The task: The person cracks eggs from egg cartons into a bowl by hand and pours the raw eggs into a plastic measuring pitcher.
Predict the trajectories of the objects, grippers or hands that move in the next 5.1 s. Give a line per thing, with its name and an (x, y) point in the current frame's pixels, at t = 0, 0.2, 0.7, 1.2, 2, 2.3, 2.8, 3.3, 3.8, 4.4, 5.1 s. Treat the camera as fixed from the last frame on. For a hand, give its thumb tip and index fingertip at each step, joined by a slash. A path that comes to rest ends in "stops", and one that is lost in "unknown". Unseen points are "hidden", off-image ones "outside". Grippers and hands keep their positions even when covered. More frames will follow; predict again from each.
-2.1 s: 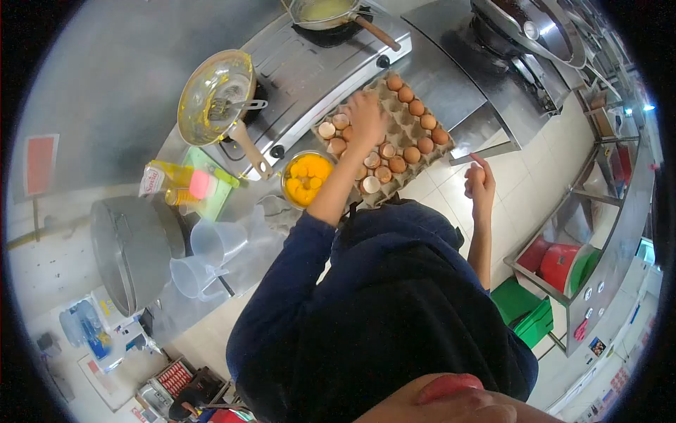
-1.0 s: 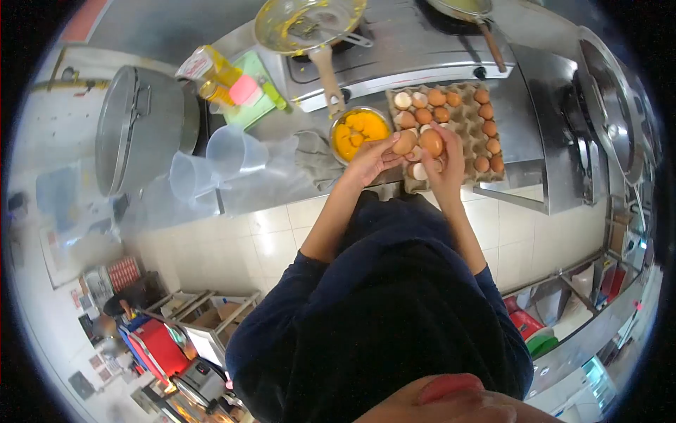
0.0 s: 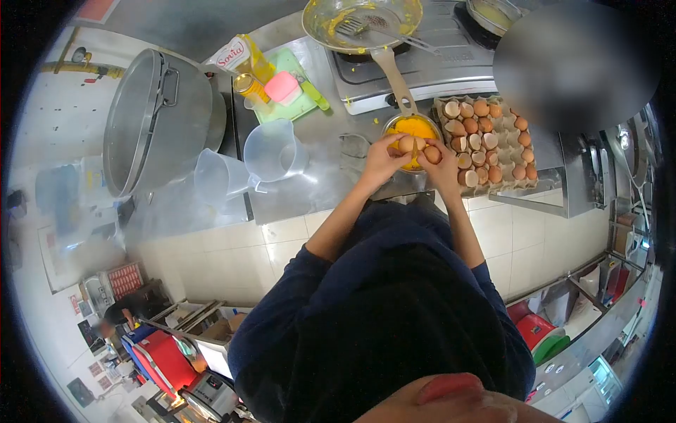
brown egg: (405, 144) (401, 142) (439, 141) (468, 142) (510, 145) (476, 136) (413, 137) (396, 141) (397, 140) (452, 142) (478, 139)
brown egg: (431, 153) (429, 152) (464, 156) hidden hidden hidden hidden hidden hidden hidden hidden
brown egg: (519, 172) (519, 172) (519, 172) (519, 172) (519, 165) (489, 145) (432, 143) (413, 141) (413, 139) (508, 146) hidden
left hand: (411, 154)/(408, 137) (404, 154)/(408, 133) (445, 158)/(457, 135) (515, 142)/(519, 122) (509, 138)/(510, 141) (470, 126)/(474, 134) (432, 144)/(430, 132) (412, 148)/(401, 135) (409, 145)/(404, 127) (470, 152)/(465, 137) (475, 133)/(478, 135)
right hand: (418, 154)/(425, 142) (420, 155)/(427, 138) (461, 152)/(460, 143) (557, 205)/(552, 199) (534, 169)/(547, 150) (497, 150)/(515, 127) (450, 137)/(442, 133) (417, 147)/(420, 131) (424, 146)/(424, 125) (500, 144)/(515, 134) (526, 162)/(538, 152)

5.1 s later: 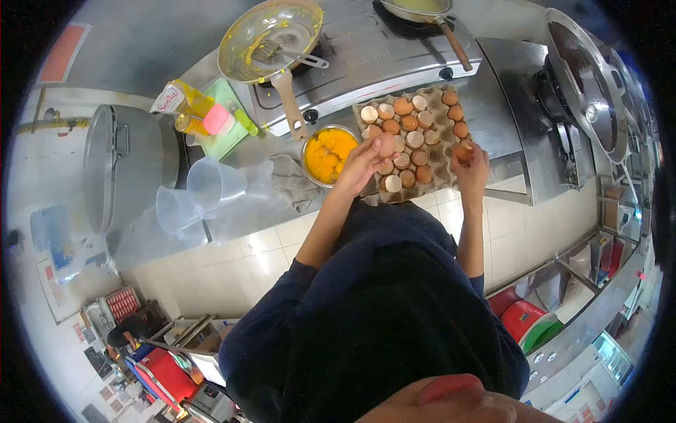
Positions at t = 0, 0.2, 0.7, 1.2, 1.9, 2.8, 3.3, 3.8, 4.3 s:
brown egg: (384, 145) (384, 146) (346, 158) (303, 162) (305, 162) (361, 159) (373, 145) (364, 152) (311, 165)
brown egg: (463, 154) (427, 138) (353, 153) (325, 160) (320, 155) (439, 159) hidden hidden hidden
brown egg: (467, 144) (467, 144) (467, 144) (467, 144) (467, 144) (467, 144) (466, 145) (375, 143) (338, 156)
left hand: (377, 140)/(387, 139) (371, 141)/(385, 143) (334, 148)/(351, 151) (318, 166)/(319, 154) (320, 168)/(312, 152) (382, 167)/(368, 131) (368, 145)/(374, 138) (346, 145)/(362, 146) (324, 163)/(328, 152)
right hand: (456, 157)/(470, 143) (420, 150)/(430, 125) (354, 164)/(354, 140) (333, 157)/(330, 154) (325, 166)/(325, 145) (429, 155)/(449, 147) (460, 145)/(477, 132) (375, 159)/(379, 133) (341, 154)/(344, 147)

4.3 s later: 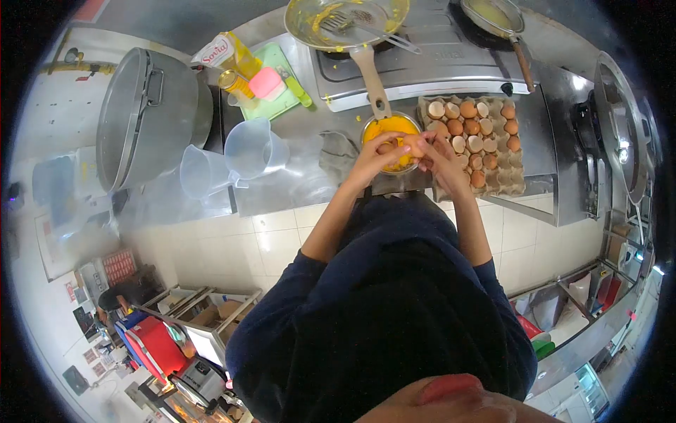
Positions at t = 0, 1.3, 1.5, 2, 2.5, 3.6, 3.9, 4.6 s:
brown egg: (387, 148) (373, 148) (373, 147) (372, 147) (379, 146) (424, 137) (426, 141) (394, 144)
brown egg: (413, 145) (387, 140) (388, 139) (387, 138) (398, 137) hidden hidden hidden
brown egg: (513, 143) (513, 143) (513, 143) (513, 143) (513, 143) (517, 142) (481, 132) (423, 144)
left hand: (404, 149)/(404, 139) (387, 152)/(377, 137) (387, 152)/(378, 135) (386, 149)/(378, 134) (391, 148)/(389, 126) (423, 136)/(426, 127) (416, 136)/(427, 134) (384, 138)/(392, 137)
right hand: (422, 143)/(421, 137) (391, 148)/(394, 130) (392, 149)/(395, 130) (393, 151)/(396, 128) (403, 150)/(404, 126) (510, 143)/(528, 138) (478, 145)/(489, 122) (417, 143)/(421, 127)

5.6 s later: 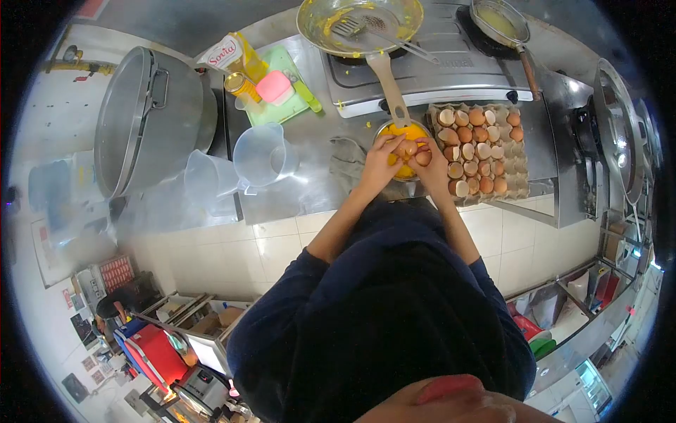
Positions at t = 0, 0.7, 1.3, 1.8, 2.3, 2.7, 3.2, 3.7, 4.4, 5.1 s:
steel mixing bowl: (405, 147) (405, 147) (405, 147) (405, 147) (402, 150) (403, 149) (399, 163) (460, 179) (568, 174) (569, 151)
large clear plastic measuring pitcher: (264, 155) (264, 155) (264, 155) (264, 155) (264, 155) (264, 155) (267, 171) (348, 189) (465, 141) (505, 150)
brown egg: (393, 158) (472, 163) (523, 151) (519, 150) (519, 150) (519, 150) (519, 150) (519, 150) hidden hidden
brown egg: (415, 152) (504, 172) hidden hidden hidden hidden hidden hidden hidden hidden
left hand: (402, 159)/(403, 135) (475, 179)/(479, 155) (518, 201)/(523, 177) (395, 165)/(389, 156) (240, 189)/(229, 187) (249, 186)/(249, 198) (243, 194)/(239, 207) (322, 206)/(304, 206) (501, 191)/(492, 184) (512, 178)/(499, 177)
right hand: (409, 158)/(418, 142) (489, 167)/(496, 155) (520, 154)/(528, 145) (478, 186)/(470, 182) (409, 180)/(418, 168) (410, 169)/(411, 159) (407, 185)/(417, 170) (473, 212)/(481, 192) (581, 208)/(580, 187) (596, 182)/(597, 152)

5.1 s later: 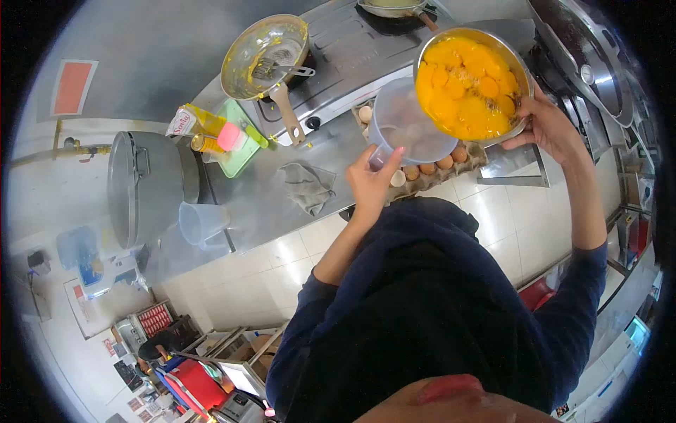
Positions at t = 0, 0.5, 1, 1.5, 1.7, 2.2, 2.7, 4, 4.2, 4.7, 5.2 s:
steel mixing bowl: (472, 88) (463, 70) (461, 67) (458, 70) (457, 69) (454, 68) (450, 64) (446, 69) (445, 72) (444, 75) (440, 79)
left hand: (400, 150)/(390, 156) (400, 149)/(397, 145) (398, 159)/(396, 157) (398, 161)/(397, 162) (397, 162)/(396, 162) (391, 158)/(395, 162) (374, 152)/(388, 161) stops
right hand: (518, 106)/(516, 71) (507, 84)/(504, 52) (505, 79)/(502, 51) (500, 81)/(498, 54) (498, 85)/(498, 55) (495, 87)/(497, 54) (493, 85)/(494, 50) (486, 90)/(492, 58) (485, 95)/(488, 62) (483, 102)/(486, 67) (476, 107)/(481, 68)

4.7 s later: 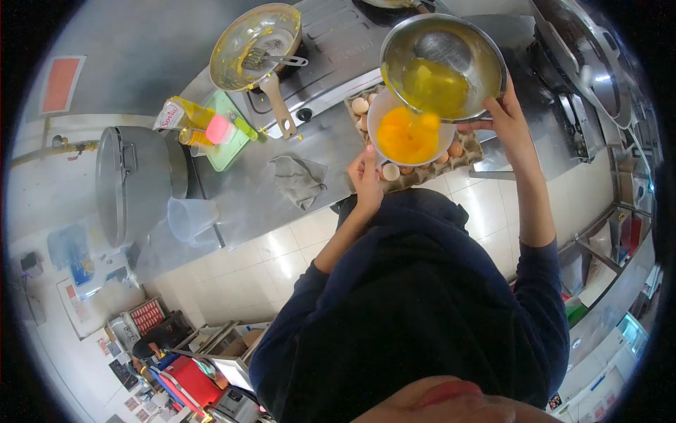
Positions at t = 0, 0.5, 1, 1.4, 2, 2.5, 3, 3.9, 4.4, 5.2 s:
steel mixing bowl: (444, 68) (439, 72) (438, 71) (438, 67) (440, 62) (443, 60) (452, 55) (516, 228) (460, 369) (476, 388)
large clear plastic measuring pitcher: (410, 128) (409, 128) (409, 128) (409, 127) (409, 127) (407, 127) (400, 129) (361, 198) (509, 328) (558, 363)
left hand: (368, 148)/(381, 154) (367, 146)/(380, 154) (368, 146)/(382, 155) (369, 145)/(381, 156) (367, 145)/(381, 157) (367, 146)/(380, 156) (353, 151)/(368, 163) (305, 201)/(312, 206) (506, 310)/(495, 313) (567, 354)/(564, 354)
right hand: (484, 97)/(489, 62) (477, 102)/(483, 63) (473, 102)/(484, 60) (475, 100)/(491, 58) (476, 95)/(498, 56) (474, 99)/(499, 57) (471, 100)/(468, 79) (496, 269)/(505, 253) (444, 374)/(448, 363) (467, 392)/(467, 388)

